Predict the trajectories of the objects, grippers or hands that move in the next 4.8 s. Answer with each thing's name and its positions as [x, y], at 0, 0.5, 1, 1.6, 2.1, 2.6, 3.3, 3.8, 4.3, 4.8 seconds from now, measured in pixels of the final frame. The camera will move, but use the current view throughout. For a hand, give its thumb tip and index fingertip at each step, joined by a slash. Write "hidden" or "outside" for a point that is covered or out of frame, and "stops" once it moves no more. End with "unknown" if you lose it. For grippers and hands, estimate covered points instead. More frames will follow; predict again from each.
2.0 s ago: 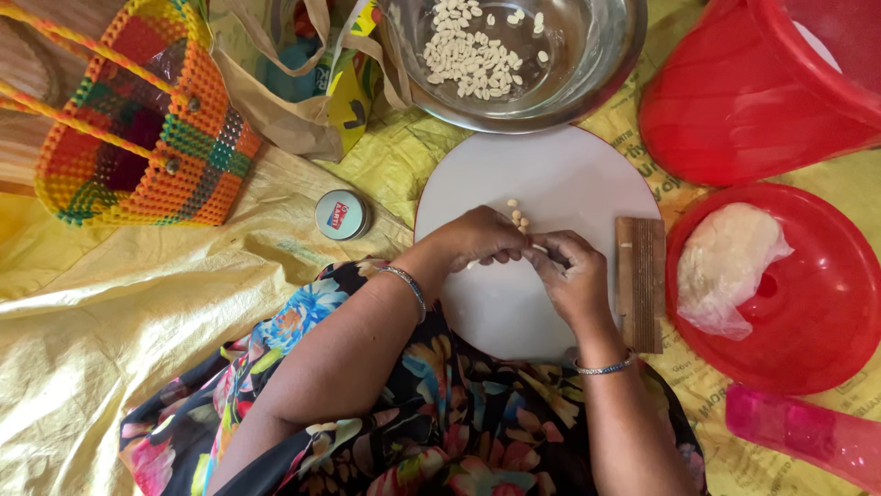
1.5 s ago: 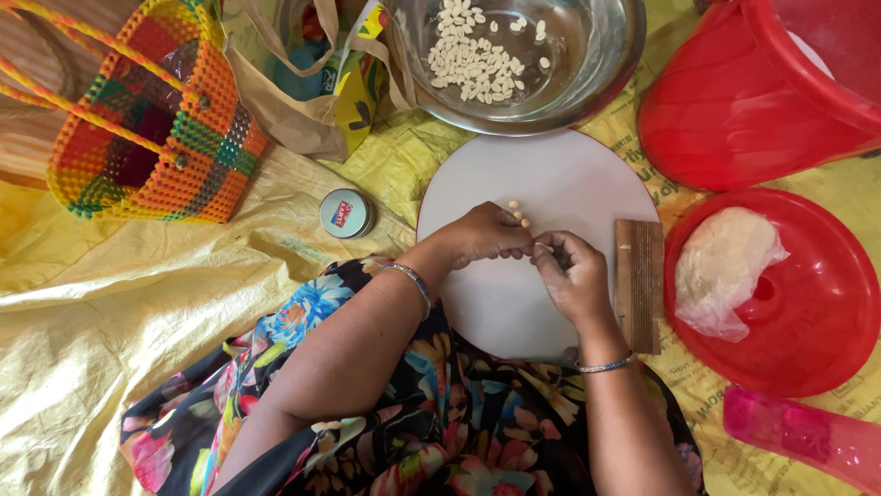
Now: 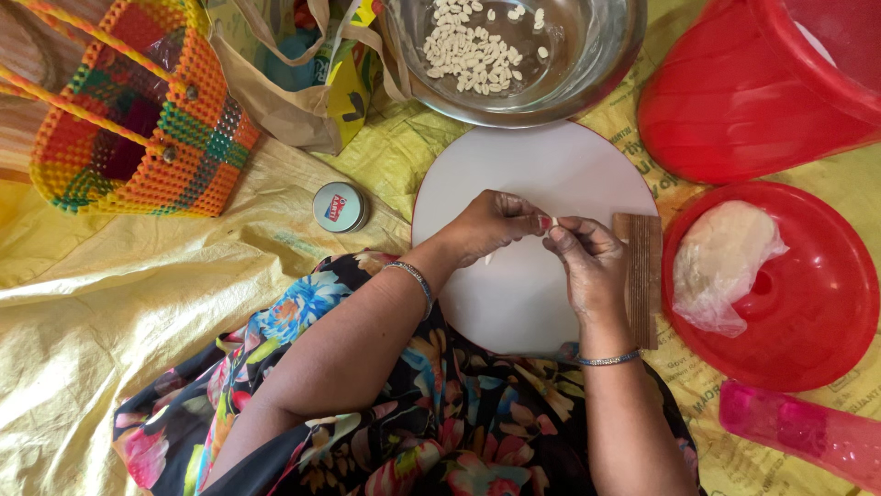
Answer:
thin dough rope: [489, 256] [491, 260] [516, 214] [517, 216] [506, 260] [495, 266] stops
right hand: [559, 232]/[560, 224] [554, 231]/[551, 218] [556, 231]/[560, 221] [568, 230]/[578, 223] [567, 235]/[565, 219] [555, 233]/[559, 229] [556, 232]/[564, 222] [557, 235]/[561, 221] [554, 235]/[565, 226] [555, 234]/[561, 233]

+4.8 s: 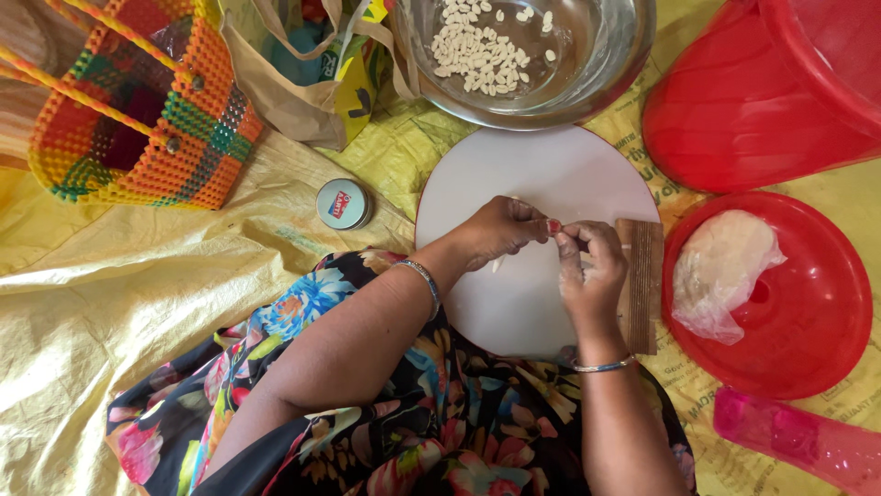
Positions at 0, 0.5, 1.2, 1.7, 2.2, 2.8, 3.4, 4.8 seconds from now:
thin dough rope: [497, 263] [480, 262] [526, 227] [521, 217] [527, 221] [511, 262] [481, 264] [475, 264]
small dough piece: hidden hidden [556, 223] [562, 222] [573, 228] [559, 212] hidden hidden
left hand: [558, 227]/[549, 235] [546, 249]/[524, 257] [552, 233]/[548, 228] [554, 227]/[556, 221] [566, 233]/[573, 224] [558, 217]/[556, 225] [546, 230]/[540, 236] [536, 241]/[532, 245]
right hand: [560, 234]/[566, 234] [543, 256]/[549, 250] [564, 231]/[563, 222] [572, 231]/[569, 221] [582, 235]/[584, 227] [559, 239]/[564, 224] [543, 238]/[549, 222] [521, 248]/[531, 227]

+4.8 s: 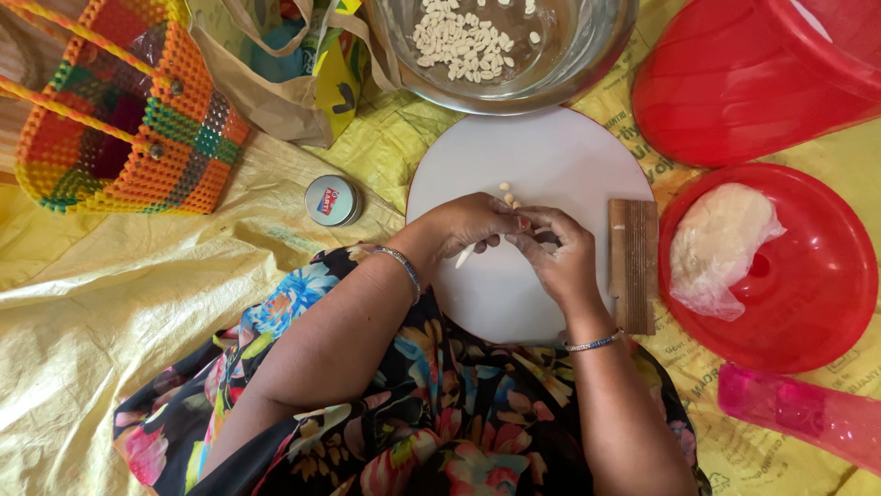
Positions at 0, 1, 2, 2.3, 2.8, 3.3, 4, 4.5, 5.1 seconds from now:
thin dough rope: [464, 255] [474, 249] [500, 203] hidden hidden hidden hidden [482, 247] hidden
small dough piece: hidden hidden [538, 213] [544, 211] [548, 208] [551, 206] [539, 183] [542, 212] [538, 218]
left hand: [524, 229]/[521, 233] [491, 240]/[520, 197] [523, 211]/[525, 203] [533, 216]/[541, 204] [537, 213]/[551, 202] [542, 211]/[551, 201] [533, 187]/[541, 199] [537, 214]/[531, 227] [532, 223]/[529, 225]
right hand: [508, 236]/[517, 214] [537, 229]/[541, 208] [543, 220]/[545, 210] [546, 219]/[557, 204] [554, 215]/[567, 204] [560, 215]/[563, 206] [535, 221]/[535, 199] [536, 221]/[564, 189] [530, 225]/[564, 186]

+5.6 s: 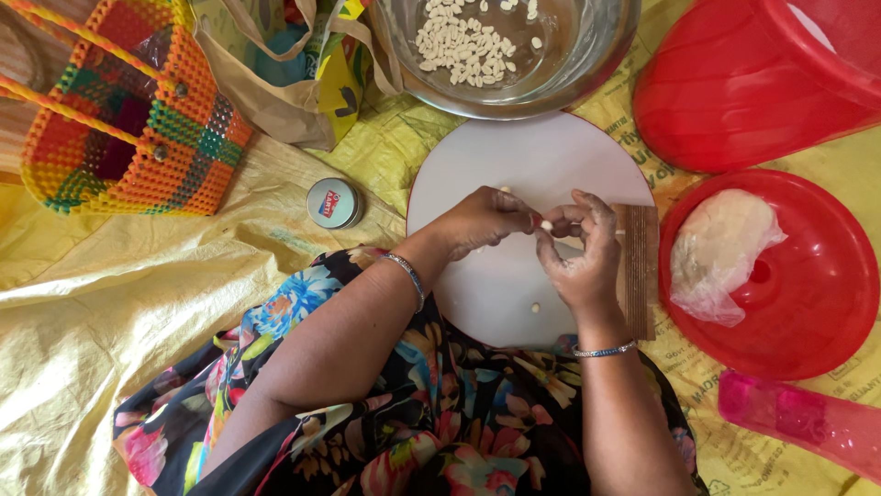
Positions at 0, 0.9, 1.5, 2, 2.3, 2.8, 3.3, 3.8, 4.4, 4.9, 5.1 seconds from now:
small dough piece: hidden hidden hidden hidden hidden [532, 242] [540, 235] [550, 218] stops
left hand: [532, 225]/[537, 225] [532, 228]/[528, 228] [510, 201]/[499, 204] [499, 225]/[521, 210] [517, 255]/[537, 213] [522, 239]/[519, 245] [525, 205]/[529, 218] [536, 224]/[539, 221] [537, 219]/[538, 214] [541, 224]/[545, 221] [538, 225]/[539, 224]
right hand: [538, 230]/[574, 191] [539, 234]/[566, 203] [537, 258]/[544, 255] [526, 254]/[531, 242] [507, 261]/[512, 235] [526, 246]/[528, 242] [549, 237]/[544, 228] [555, 223]/[554, 220] [555, 224]/[553, 218] [545, 226]/[546, 202] [544, 223]/[550, 217]

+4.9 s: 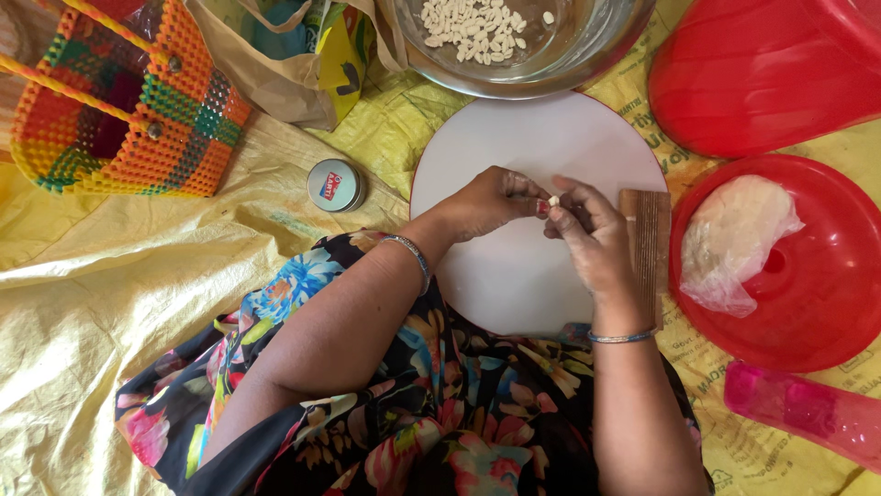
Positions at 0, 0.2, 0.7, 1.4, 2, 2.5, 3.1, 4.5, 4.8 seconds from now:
left hand: [548, 209]/[552, 205] [545, 209]/[546, 209] [548, 203]/[551, 205] [554, 203]/[560, 200] [558, 198]/[556, 211] [554, 191]/[549, 209] stops

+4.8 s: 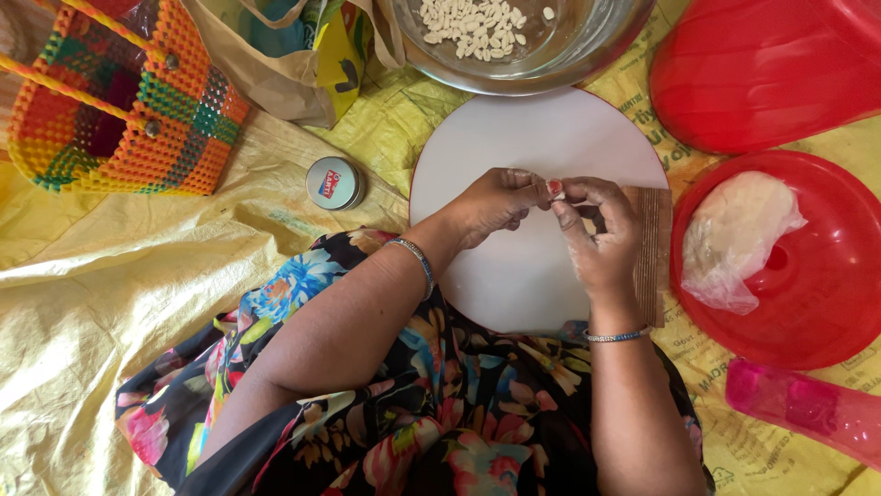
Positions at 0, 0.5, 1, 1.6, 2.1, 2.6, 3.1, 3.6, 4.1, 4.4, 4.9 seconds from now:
thin dough rope: hidden hidden hidden hidden [550, 200] [556, 203] [524, 177] [532, 187] [533, 184] stops
left hand: [559, 188]/[547, 201] [536, 192]/[538, 194] [515, 224]/[532, 168] [539, 208]/[534, 209] [542, 198]/[537, 206] [545, 202]/[548, 206] [551, 189]/[543, 193] [559, 195]/[571, 182] [564, 189]/[573, 171] [566, 186]/[573, 174] [568, 183]/[572, 182]
right hand: [557, 203]/[568, 187] [554, 201]/[564, 196] [528, 228]/[533, 194] [551, 208]/[548, 189] [546, 210]/[555, 189] [554, 212]/[559, 187] [566, 194]/[573, 192] [577, 194]/[584, 183] [578, 194]/[578, 177] [583, 192]/[581, 180] [584, 192]/[587, 184]

